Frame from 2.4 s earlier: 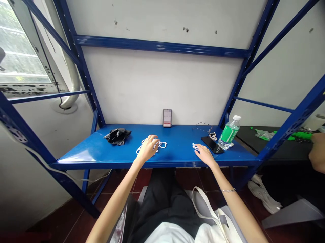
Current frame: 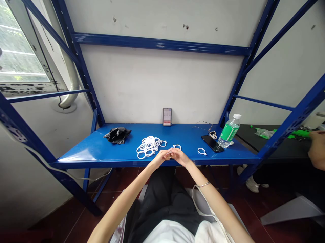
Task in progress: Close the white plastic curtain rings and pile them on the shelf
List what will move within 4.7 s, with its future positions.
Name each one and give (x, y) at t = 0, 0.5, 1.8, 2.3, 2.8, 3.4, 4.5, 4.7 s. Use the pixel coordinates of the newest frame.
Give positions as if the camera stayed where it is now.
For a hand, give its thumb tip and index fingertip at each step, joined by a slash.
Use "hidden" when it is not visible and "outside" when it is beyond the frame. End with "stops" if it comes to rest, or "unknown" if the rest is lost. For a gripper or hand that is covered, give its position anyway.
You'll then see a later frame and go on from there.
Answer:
white plastic curtain ring: (170, 154) (169, 149) (151, 140) hidden hidden hidden hidden hidden
white plastic curtain ring: (177, 147) (177, 147) (175, 148) (173, 151) (173, 153) (170, 152) (162, 142) (150, 134)
left hand: (171, 149)/(169, 157) (169, 148)/(168, 154) (155, 139)/(156, 136) (174, 150)/(176, 152) (174, 152)/(172, 155) (170, 151)/(168, 154) (163, 142)/(164, 146) (152, 137)/(154, 137)
right hand: (171, 150)/(173, 153) (174, 148)/(171, 149) (178, 149)/(177, 150) (177, 151)/(176, 153) (172, 150)/(175, 155) (171, 149)/(176, 154) (176, 149)/(172, 145) (186, 146)/(182, 145)

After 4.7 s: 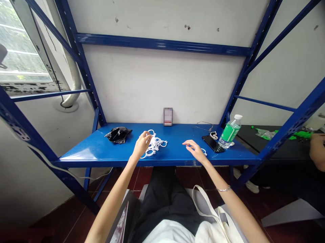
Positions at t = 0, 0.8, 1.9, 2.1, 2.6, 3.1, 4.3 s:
white plastic curtain ring: (204, 151) (199, 150) (172, 152) (172, 153) (172, 153) (172, 151) hidden
left hand: (153, 137)/(154, 137) (151, 139)/(153, 138) (173, 151)/(173, 152) (172, 150)/(170, 154) (172, 150)/(167, 155) (170, 149)/(165, 155) (145, 144)/(145, 139)
right hand: (186, 147)/(183, 145) (202, 153)/(199, 154) (173, 149)/(172, 152) (172, 149)/(173, 152) (172, 149)/(174, 152) (174, 147)/(176, 151) (144, 140)/(145, 135)

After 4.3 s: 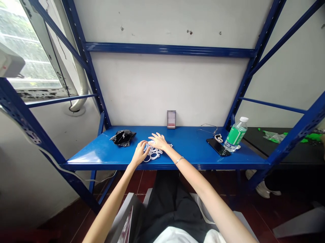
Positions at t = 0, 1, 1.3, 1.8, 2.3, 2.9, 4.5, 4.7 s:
pile of white curtain rings: (154, 151) (188, 148) (196, 148) stops
white plastic curtain ring: hidden hidden hidden (178, 148) (174, 146) (170, 143) stops
left hand: (150, 147)/(149, 142) (187, 153)/(182, 142) (192, 151)/(188, 142) (180, 150)/(180, 144) (175, 147)/(174, 149) (172, 145)/(170, 147) stops
right hand: (148, 142)/(148, 138) (184, 141)/(183, 141) (193, 140)/(192, 139) (209, 143)/(215, 139) (206, 143)/(214, 138) (208, 141)/(215, 137) (205, 141)/(213, 137) (205, 142)/(214, 136)

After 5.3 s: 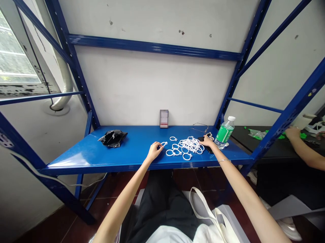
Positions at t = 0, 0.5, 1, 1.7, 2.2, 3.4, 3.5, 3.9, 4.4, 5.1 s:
white plastic curtain ring: (164, 144) (163, 145) (164, 144) (164, 144) (163, 144) (163, 153) (164, 154) (166, 157) (168, 155) (168, 155)
left hand: (164, 145)/(163, 148) (164, 145)/(163, 148) (164, 146)/(163, 148) (164, 145)/(163, 148) (165, 145)/(163, 148) (163, 148)/(163, 152) (164, 149)/(164, 152) (167, 152)/(167, 156) (170, 160)/(169, 150) (169, 158)/(170, 151)

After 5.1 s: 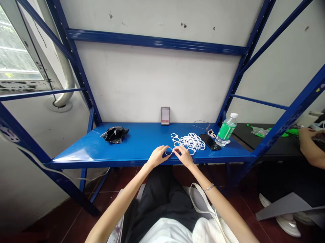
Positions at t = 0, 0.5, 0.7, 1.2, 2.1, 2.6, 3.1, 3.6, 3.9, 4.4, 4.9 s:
white plastic curtain ring: (169, 151) (169, 150) (168, 150) (169, 151) (169, 151) (169, 151) (169, 151) (156, 145) (151, 143) stops
left hand: (170, 154)/(171, 147) (170, 154)/(170, 145) (170, 154)/(170, 146) (170, 154)/(169, 148) (170, 154)/(169, 148) (170, 154)/(170, 148) (170, 155)/(169, 148) (158, 146)/(156, 142) (152, 145)/(148, 138) stops
right hand: (174, 151)/(173, 151) (174, 151)/(173, 152) (174, 151)/(174, 153) (175, 150)/(174, 153) (175, 150)/(175, 154) (175, 151)/(175, 154) (175, 151)/(175, 154) (175, 151)/(172, 151) (175, 151)/(172, 152) (176, 134)/(174, 135) (176, 132)/(172, 133)

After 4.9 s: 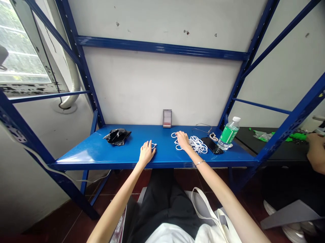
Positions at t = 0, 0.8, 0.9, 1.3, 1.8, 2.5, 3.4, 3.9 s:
white plastic curtain ring: (174, 135) (172, 154) stops
left hand: (154, 148)/(151, 140) (172, 157)/(173, 149) (172, 157)/(174, 150) (173, 158)/(174, 150) (173, 157)/(173, 149) (174, 159)/(173, 152) stops
right hand: (178, 135)/(174, 136) (177, 154)/(174, 152) (177, 154)/(175, 153) (177, 155)/(176, 155) (178, 155)/(176, 155) (178, 155)/(177, 157) stops

